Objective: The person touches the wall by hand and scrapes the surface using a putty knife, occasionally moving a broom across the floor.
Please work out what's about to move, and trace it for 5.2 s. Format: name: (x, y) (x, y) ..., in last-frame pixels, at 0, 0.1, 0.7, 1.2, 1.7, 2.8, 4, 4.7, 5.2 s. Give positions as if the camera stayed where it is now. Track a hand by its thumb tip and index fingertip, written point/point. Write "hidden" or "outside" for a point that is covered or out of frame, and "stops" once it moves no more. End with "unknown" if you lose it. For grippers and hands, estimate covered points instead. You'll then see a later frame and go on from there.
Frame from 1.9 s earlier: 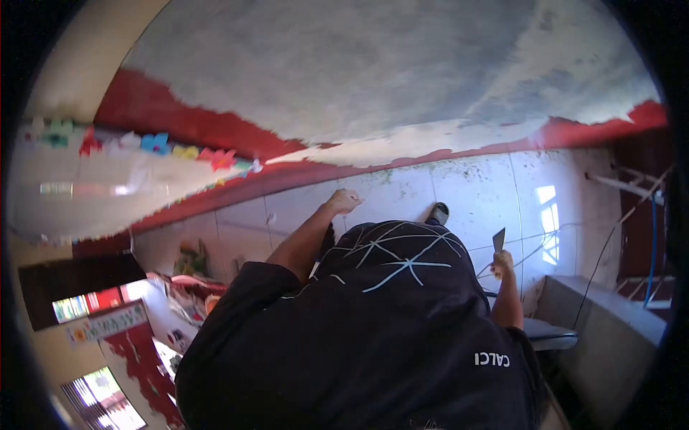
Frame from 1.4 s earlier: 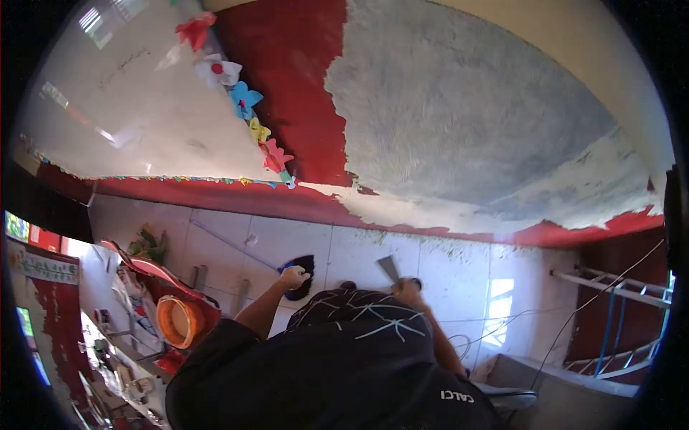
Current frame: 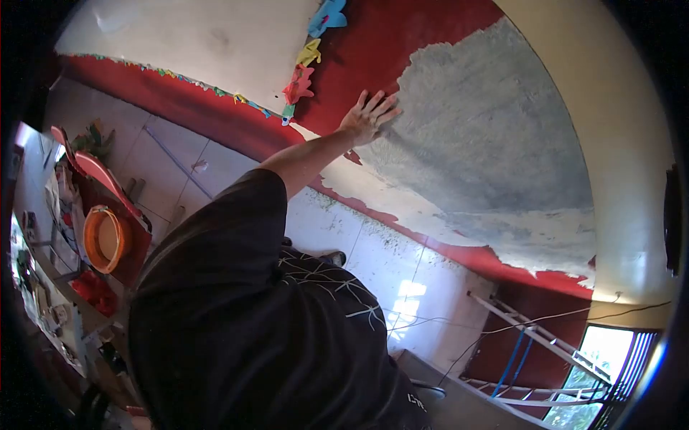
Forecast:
metal putty knife: hidden hidden hidden (365, 255) (375, 303) (391, 292) stops
left hand: (384, 133)/(400, 109) (372, 146)/(390, 119) (230, 249)/(223, 245) (281, 224)/(270, 226) (246, 232)/(247, 232) (444, 45)/(435, 7) (467, 112)/(472, 73) unknown
right hand: (365, 313)/(365, 312) (365, 314)/(366, 313) (373, 310)/(373, 308) (363, 264)/(365, 265) (369, 310)/(369, 315) (389, 297)/(389, 301) (384, 310)/(384, 310) unknown

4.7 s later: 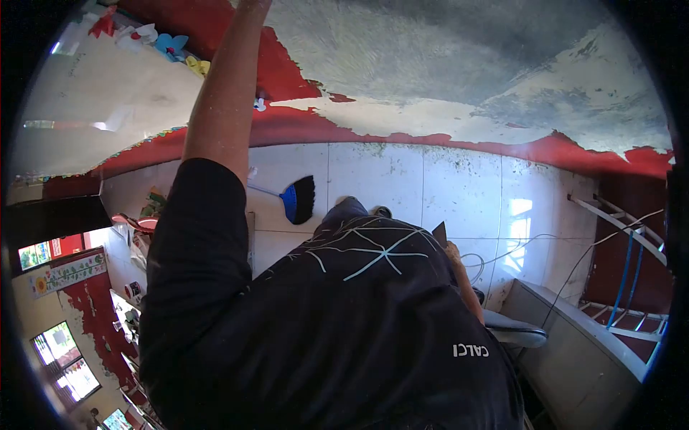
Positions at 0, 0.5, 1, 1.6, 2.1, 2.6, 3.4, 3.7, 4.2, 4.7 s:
metal putty knife: (444, 228) (442, 226) (441, 242) (438, 222) (505, 241) (520, 259) (635, 182) (659, 156) (649, 161) (663, 168)

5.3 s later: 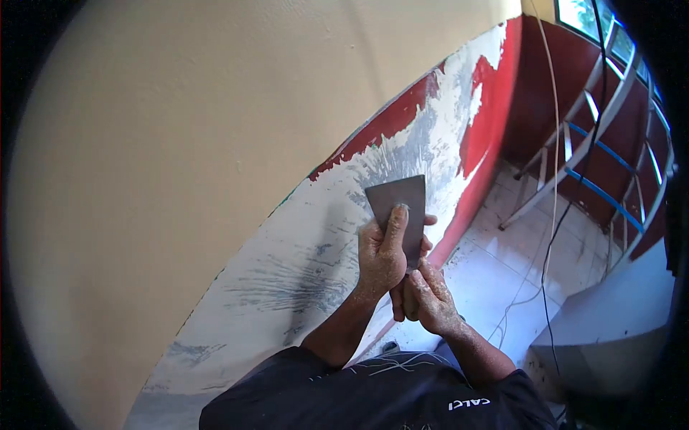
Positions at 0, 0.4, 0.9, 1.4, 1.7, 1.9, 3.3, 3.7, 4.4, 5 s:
metal putty knife: (403, 224) (403, 210) (367, 210) (365, 207) (367, 207) (366, 201) (363, 205) (360, 204) (365, 204) (367, 199)
left hand: (398, 204)/(426, 219) (395, 190)/(419, 197) (357, 192)/(383, 191) (355, 188)/(383, 191) (359, 189)/(382, 188) (356, 186)/(379, 183) (354, 190)/(375, 183) (353, 189)/(374, 181) (356, 186)/(375, 178) (362, 184)/(385, 181)
right hand: (418, 271)/(400, 265) (422, 263)/(406, 276) (392, 259)/(378, 239) (388, 253)/(391, 220) (389, 254)/(390, 221) (389, 255)/(390, 220) (387, 260)/(385, 227) (387, 255)/(377, 253) (386, 258)/(387, 223) (392, 249)/(385, 248)

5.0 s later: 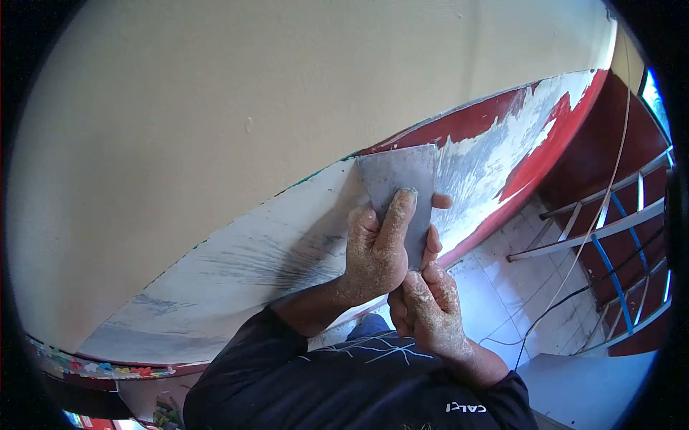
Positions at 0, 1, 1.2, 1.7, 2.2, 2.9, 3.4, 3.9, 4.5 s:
metal putty knife: (406, 207) (408, 207) (406, 207) (407, 205) (404, 204) (405, 216) (468, 169) (464, 303) (472, 275)
left hand: (408, 191)/(434, 195) (409, 192)/(435, 197) (408, 191)/(435, 197) (409, 191)/(434, 191) (405, 191)/(426, 180) (400, 198)/(431, 207) (382, 231)/(419, 192) (471, 372)/(486, 350) (484, 276)/(493, 264)
right hand: (412, 275)/(404, 269) (411, 276)/(406, 287) (408, 274)/(408, 243) (406, 275)/(419, 229) (405, 278)/(419, 234) (408, 280)/(419, 235) (452, 262)/(441, 234) (452, 331)/(454, 326) (470, 322)/(459, 301)

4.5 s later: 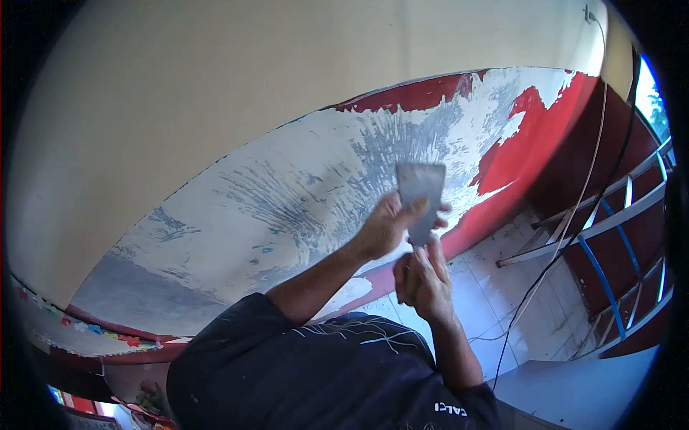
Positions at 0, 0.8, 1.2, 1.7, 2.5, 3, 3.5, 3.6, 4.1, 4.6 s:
metal putty knife: (420, 206) (383, 153) (388, 149) (389, 148) (386, 140) (386, 137) (389, 136) (387, 141) (387, 140) (381, 143)
left hand: (423, 198)/(439, 199) (374, 126)/(396, 135) (375, 121)/(397, 128) (375, 125)/(400, 131) (377, 119)/(400, 121) (374, 114)/(400, 126) (372, 115)/(399, 125) (372, 114)/(397, 121) (369, 115)/(396, 124) (369, 119)/(393, 121)
right hand: (422, 251)/(415, 237) (394, 197)/(382, 188) (404, 190)/(393, 176) (400, 195)/(408, 172) (399, 190)/(391, 198) (400, 189)/(389, 191) (397, 188)/(402, 170) (397, 187)/(403, 169) (397, 188)/(408, 168) (396, 188)/(385, 186)

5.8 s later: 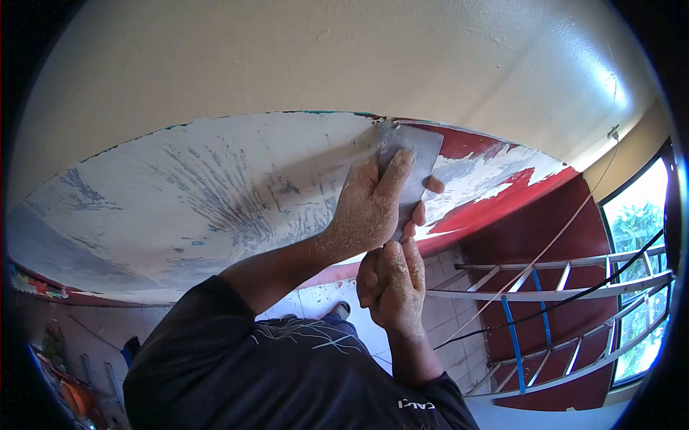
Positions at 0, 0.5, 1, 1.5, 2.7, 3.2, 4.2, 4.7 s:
metal putty knife: (405, 181) (407, 180) (402, 179) (397, 179) (384, 177) (369, 172) (345, 336) (372, 369)
left hand: (409, 151)/(426, 168) (411, 151)/(428, 164) (404, 149)/(424, 161) (398, 144)/(420, 165) (385, 144)/(410, 160) (202, 235)/(239, 224) (394, 129)/(415, 127) (488, 304)/(481, 301)
right hand: (393, 246)/(380, 234) (394, 244)/(381, 228) (391, 243)/(373, 232) (386, 244)/(370, 233) (373, 244)/(360, 224) (373, 233)/(347, 237) (348, 350)/(349, 352) (374, 379)/(374, 383)

